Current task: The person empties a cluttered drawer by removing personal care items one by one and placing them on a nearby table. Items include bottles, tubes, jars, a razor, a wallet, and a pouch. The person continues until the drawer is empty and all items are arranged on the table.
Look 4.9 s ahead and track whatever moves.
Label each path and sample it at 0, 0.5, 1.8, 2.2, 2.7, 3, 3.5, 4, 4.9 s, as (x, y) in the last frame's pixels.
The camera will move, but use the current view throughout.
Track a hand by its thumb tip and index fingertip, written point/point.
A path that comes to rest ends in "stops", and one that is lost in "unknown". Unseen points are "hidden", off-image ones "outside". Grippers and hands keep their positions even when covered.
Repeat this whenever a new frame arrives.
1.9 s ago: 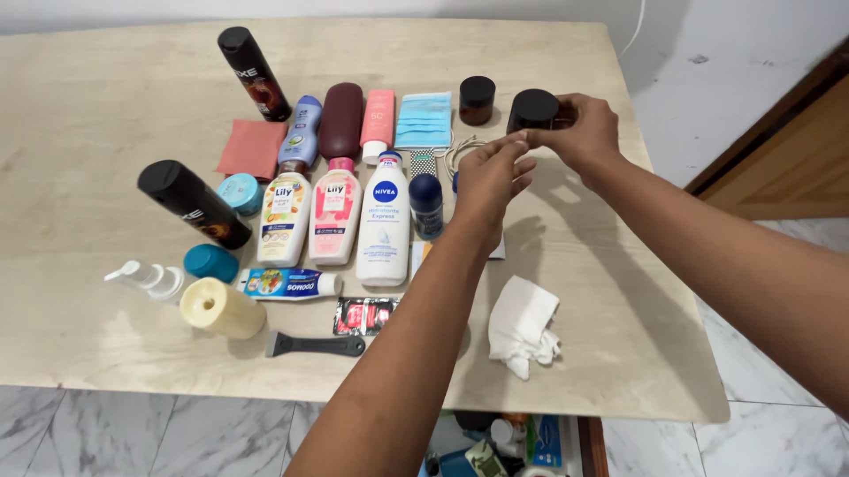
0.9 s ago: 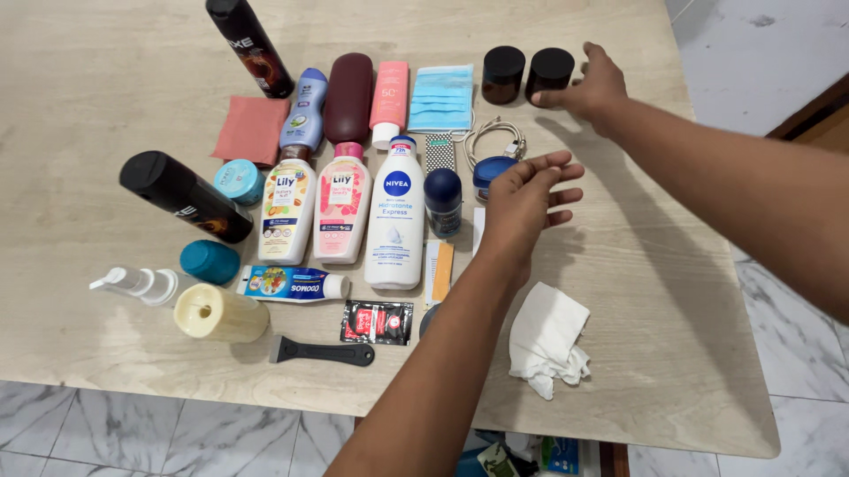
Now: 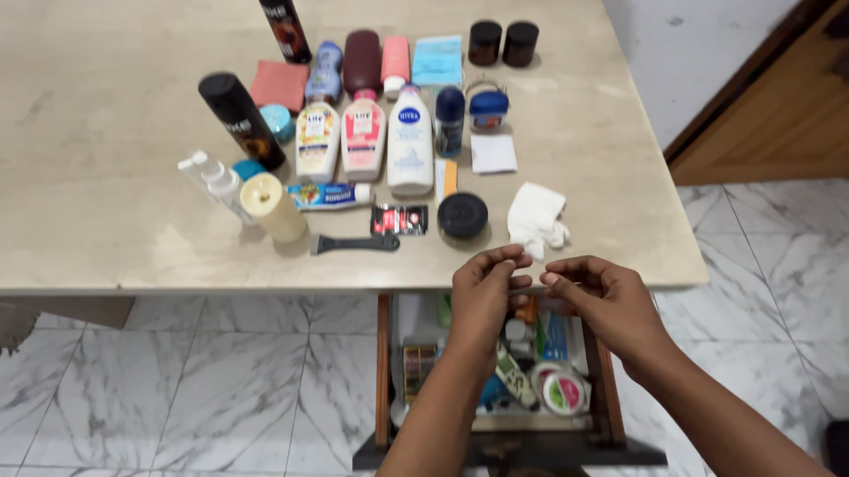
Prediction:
white jar with pink and green label: (565, 392) (565, 392) (522, 347) (546, 263) (548, 106) (530, 77) (526, 69) stops
left hand: (508, 264)/(519, 253) (498, 375)/(507, 363) (513, 351)/(511, 347) (535, 256)/(541, 266) (541, 152)/(543, 151) (535, 163)/(538, 160) (534, 162)/(540, 161) (530, 193)/(536, 188) (479, 384)/(486, 374)
right hand: (552, 279)/(548, 275) (563, 402)/(570, 383) (542, 357)/(532, 330) (560, 299)/(556, 247) (539, 121)/(561, 96) (514, 86)/(538, 64) (506, 83)/(552, 43) (543, 153)/(557, 147) (542, 397)/(538, 376)

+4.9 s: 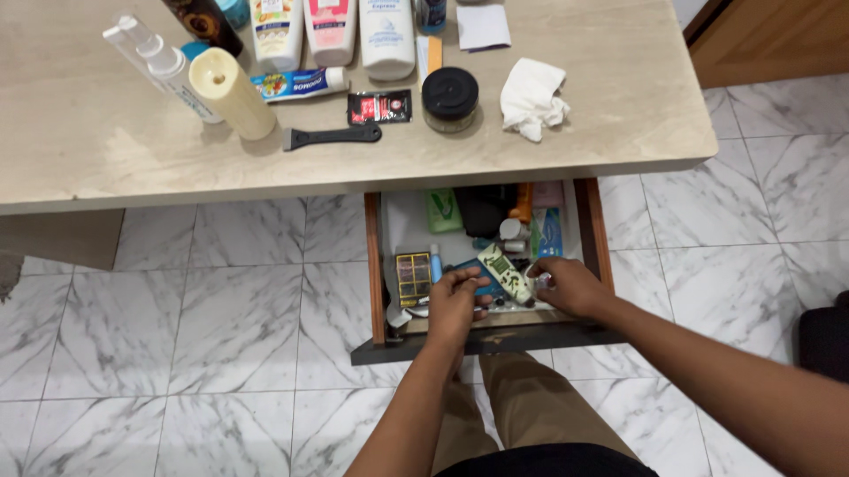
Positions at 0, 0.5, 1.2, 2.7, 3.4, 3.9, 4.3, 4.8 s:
green patterned hand cream tube: (505, 273) (502, 273) (506, 238) outside stops
left hand: (473, 281)/(480, 272) (465, 287)/(472, 279) (490, 258)/(486, 251) outside/(531, 13) (532, 0)/(522, 5) (490, 167)/(497, 161) (472, 258)/(480, 252) (475, 262)/(484, 255)
right hand: (537, 292)/(532, 273) (515, 293)/(518, 267) (505, 271)/(504, 256) outside outside/(549, 9) (536, 151)/(539, 158) (546, 287)/(543, 268) (556, 300)/(528, 284)

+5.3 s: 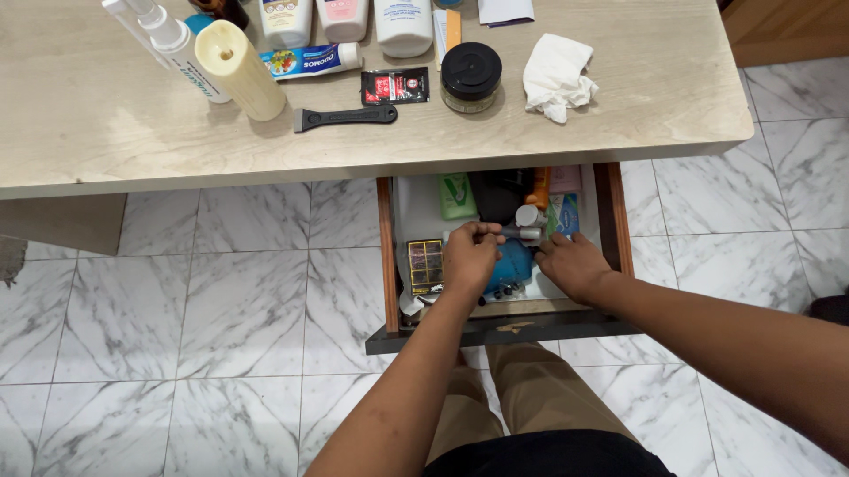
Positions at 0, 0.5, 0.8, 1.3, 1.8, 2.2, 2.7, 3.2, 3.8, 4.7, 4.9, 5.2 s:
cream round jar with purple label: (539, 261) (528, 246) (529, 189) (579, 42) outside outside outside stops
left hand: (488, 239)/(497, 230) (508, 225)/(493, 221) (521, 173)/(515, 182) (554, 37)/(537, 44) outside outside outside outside (534, 107)/(541, 99) (466, 272)/(471, 269) stops
right hand: (564, 274)/(548, 262) (537, 239)/(537, 232) (554, 187)/(544, 170) (586, 85)/(594, 33) outside outside outside outside (595, 31)/(599, 47) (524, 287)/(534, 279) (519, 296)/(529, 287) (521, 294)/(527, 290)

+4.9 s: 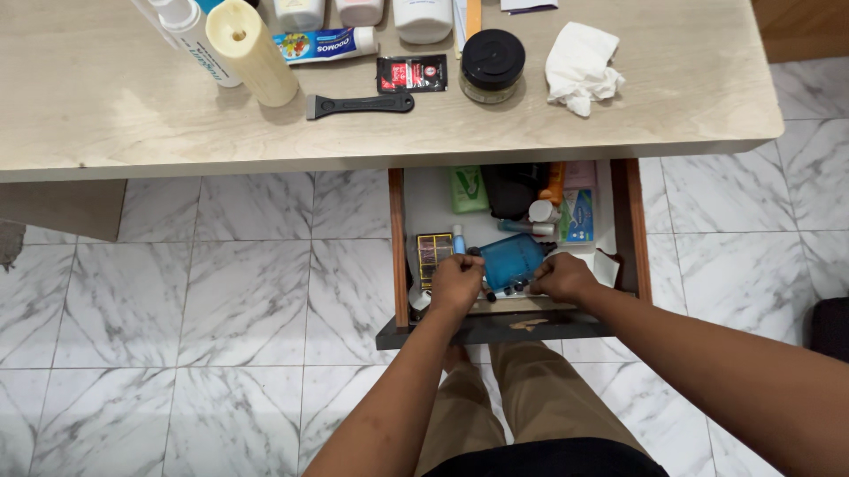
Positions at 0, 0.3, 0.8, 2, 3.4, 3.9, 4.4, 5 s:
small clear packet with dark pieces: (521, 285) (521, 285) (512, 246) (607, 27) outside stops
small brown vial with black cap: (488, 291) (488, 291) (488, 291) (488, 291) (488, 291) (488, 291) (496, 289) (506, 286)
left hand: (478, 267)/(481, 264) (474, 265)/(480, 262) (506, 252)/(497, 244) (608, 18)/(609, 18) (545, 98)/(549, 89) (484, 230)/(489, 221) (483, 298)/(480, 285) (491, 297)/(482, 284)
right hand: (528, 291)/(539, 282) (530, 289)/(536, 285) (526, 253)/(528, 251) (639, 26)/(622, 32) (614, 42)/(608, 62) (546, 239)/(557, 252) (516, 301)/(511, 290) (515, 293)/(495, 281)

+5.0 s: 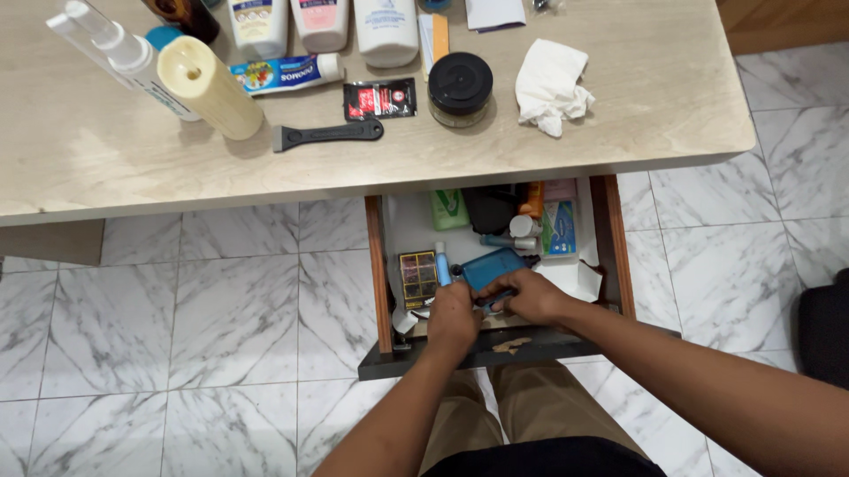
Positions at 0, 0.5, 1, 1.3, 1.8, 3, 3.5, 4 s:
small brown vial with black cap: (494, 301) (517, 247) (572, 114) outside outside outside stops
left hand: (479, 312)/(470, 299) (504, 255)/(492, 248) (554, 114)/(544, 107) (545, 16)/(545, 12) outside (521, 96)/(526, 89) (461, 269)/(462, 269) (480, 314)/(478, 295)
right hand: (504, 306)/(483, 295) (509, 264)/(500, 243) (564, 144)/(564, 131) (574, 7)/(588, 3) outside (581, 56)/(587, 57) (511, 280)/(531, 280) (521, 299)/(525, 289)

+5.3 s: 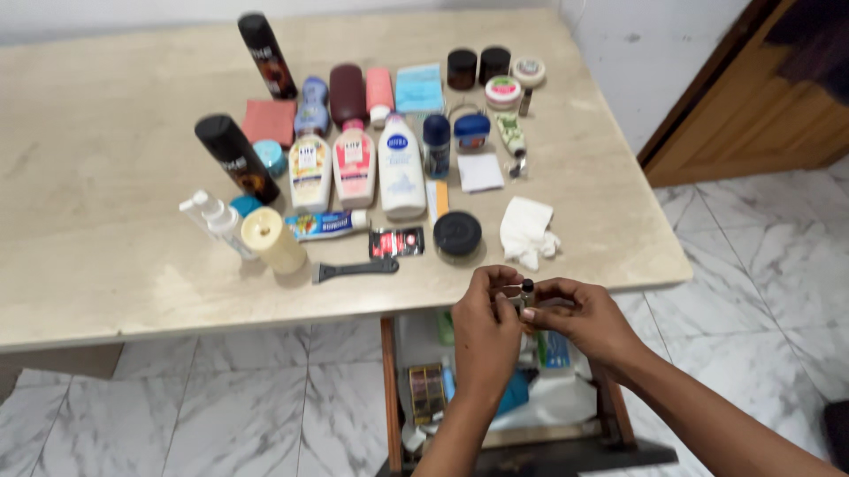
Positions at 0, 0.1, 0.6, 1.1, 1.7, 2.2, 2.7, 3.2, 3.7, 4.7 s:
small clear vial with black cap: (527, 297) (538, 268) (545, 129) (530, 116) stops
small bottle with wide black cap: hidden hidden hidden hidden hidden hidden hidden (469, 390) (472, 384) (531, 249)
left hand: (501, 293)/(510, 277) (509, 266)/(515, 246) (516, 161)/(522, 145) (513, 161)/(512, 142) (510, 170)/(510, 151) (498, 249)/(505, 236) (453, 376)/(451, 359) (462, 396)/(456, 379) (457, 390)/(461, 373) (536, 267)/(519, 252)
right hand: (530, 311)/(527, 295) (541, 284)/(540, 269) (541, 144)/(551, 133) (525, 131)/(534, 121) (533, 137)/(544, 125) (535, 238)/(537, 241) (503, 379)/(521, 379) (479, 405)/(472, 376) (473, 395)/(476, 380) (536, 265)/(535, 258)

